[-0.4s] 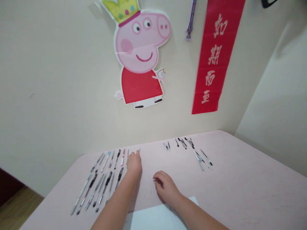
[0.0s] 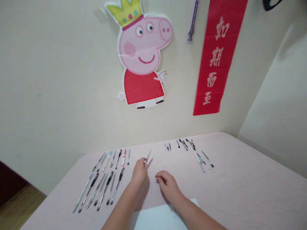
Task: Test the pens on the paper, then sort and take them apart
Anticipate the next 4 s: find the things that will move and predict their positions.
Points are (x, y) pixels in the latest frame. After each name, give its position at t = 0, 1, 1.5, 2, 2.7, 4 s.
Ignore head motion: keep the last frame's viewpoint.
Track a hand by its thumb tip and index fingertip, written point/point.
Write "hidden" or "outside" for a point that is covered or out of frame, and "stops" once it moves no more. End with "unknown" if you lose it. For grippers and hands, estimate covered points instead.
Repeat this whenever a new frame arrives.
translucent grey pen (main body): (147, 158) (154, 178) stops
translucent grey pen barrel section: (149, 153) (157, 175) stops
left hand: (143, 164)/(146, 160) (153, 181)/(153, 184) stops
right hand: (159, 179)/(155, 178) (159, 172)/(160, 176) (159, 172)/(160, 175) (159, 173)/(158, 172) stops

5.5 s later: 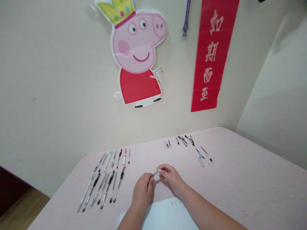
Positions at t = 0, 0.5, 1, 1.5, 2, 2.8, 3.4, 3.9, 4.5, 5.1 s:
translucent grey pen barrel section: (157, 172) (157, 172) (156, 172) (156, 172) (156, 172) (156, 173) (157, 171) (160, 167) (167, 166) hidden
right hand: (158, 170)/(157, 169) (158, 170)/(159, 171) (158, 171)/(157, 168) (158, 171)/(157, 168) (157, 171)/(157, 170) (157, 170)/(157, 167) (160, 169)/(158, 167) (164, 164)/(163, 162) (168, 160)/(168, 159) (165, 171)/(162, 170)

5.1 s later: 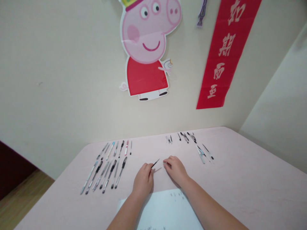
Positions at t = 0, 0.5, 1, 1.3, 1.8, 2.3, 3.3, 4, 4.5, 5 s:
thin black ink refill: (155, 164) (153, 164) (154, 163) (150, 161) (150, 161) (155, 162) (167, 158) (168, 163) (175, 166) (175, 166)
left hand: (152, 170)/(155, 166) (151, 170)/(154, 165) (152, 170)/(154, 165) (148, 167)/(150, 162) (148, 167)/(150, 161) (152, 169)/(152, 162) (150, 170)/(155, 166) (153, 171)/(156, 167) (153, 172)/(153, 162) (150, 167)/(148, 160)
right hand: (165, 164)/(163, 163) (161, 167)/(154, 159) (167, 162)/(161, 155) (163, 166)/(158, 164) (159, 172)/(155, 174) (158, 171)/(150, 162) (169, 159)/(166, 160) (163, 163)/(163, 162) (160, 171)/(156, 170) (160, 170)/(156, 170)

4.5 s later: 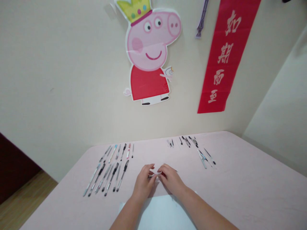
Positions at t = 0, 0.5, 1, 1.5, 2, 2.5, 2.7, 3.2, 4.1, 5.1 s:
translucent grey pen (main body): (154, 174) (151, 171) (152, 170) (152, 174) (155, 173) (160, 175) (162, 177) (162, 176) hidden hidden
thin black ink refill: (176, 171) (176, 171) (176, 171) (176, 171) (171, 167) (166, 164) (165, 170) (164, 167) hidden hidden
left hand: (154, 176)/(155, 166) (152, 171)/(150, 163) (146, 168)/(146, 162) (152, 171)/(153, 165) (152, 174)/(154, 166) (155, 179)/(159, 172) (156, 179)/(161, 173) (155, 180)/(161, 172) (152, 173)/(154, 169) (152, 173)/(155, 170)
right hand: (161, 175)/(157, 174) (161, 174)/(158, 174) (163, 172)/(158, 171) (162, 173)/(159, 175) (164, 173)/(161, 172) (164, 171)/(162, 174) (167, 167)/(164, 169) (167, 168)/(163, 170) (162, 177)/(155, 169) (195, 159)/(188, 152)

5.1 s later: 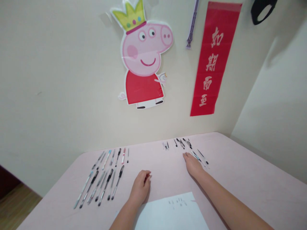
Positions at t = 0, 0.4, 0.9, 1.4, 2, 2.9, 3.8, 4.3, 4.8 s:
clear pen with black grip: (118, 183) (118, 183) (118, 183) (118, 183) (118, 183) (139, 172) (144, 179) stops
clear pen cap with black clip: (122, 168) (122, 168) (122, 168) (122, 168) (122, 168) (145, 166) (153, 173) stops
left hand: (149, 178)/(152, 174) (149, 177)/(152, 175) (150, 177)/(152, 176) (145, 172)/(151, 176) (146, 177)/(148, 172) (136, 177)/(142, 170) (149, 178)/(150, 179) stops
right hand: (190, 160)/(183, 154) (189, 160)/(183, 155) (189, 161)/(183, 155) (169, 167)/(166, 161) (155, 183)/(149, 176) (156, 178)/(151, 169) (155, 175)/(151, 170) (155, 176)/(151, 171) (155, 177)/(152, 175)

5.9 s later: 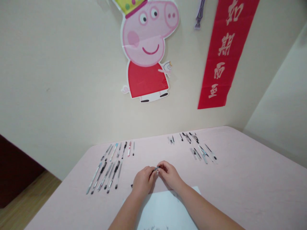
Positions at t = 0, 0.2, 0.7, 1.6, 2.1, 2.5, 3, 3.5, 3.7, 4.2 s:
clear pen cap with black clip: (157, 169) (157, 168) (160, 163) (159, 172) stops
left hand: (156, 171)/(158, 171) (155, 171)/(157, 169) (150, 170)/(151, 168) (155, 170)/(158, 167) stops
right hand: (159, 170)/(157, 168) (160, 170)/(157, 169) (163, 165)/(162, 164) (158, 167)/(158, 168) (160, 164)/(160, 165) stops

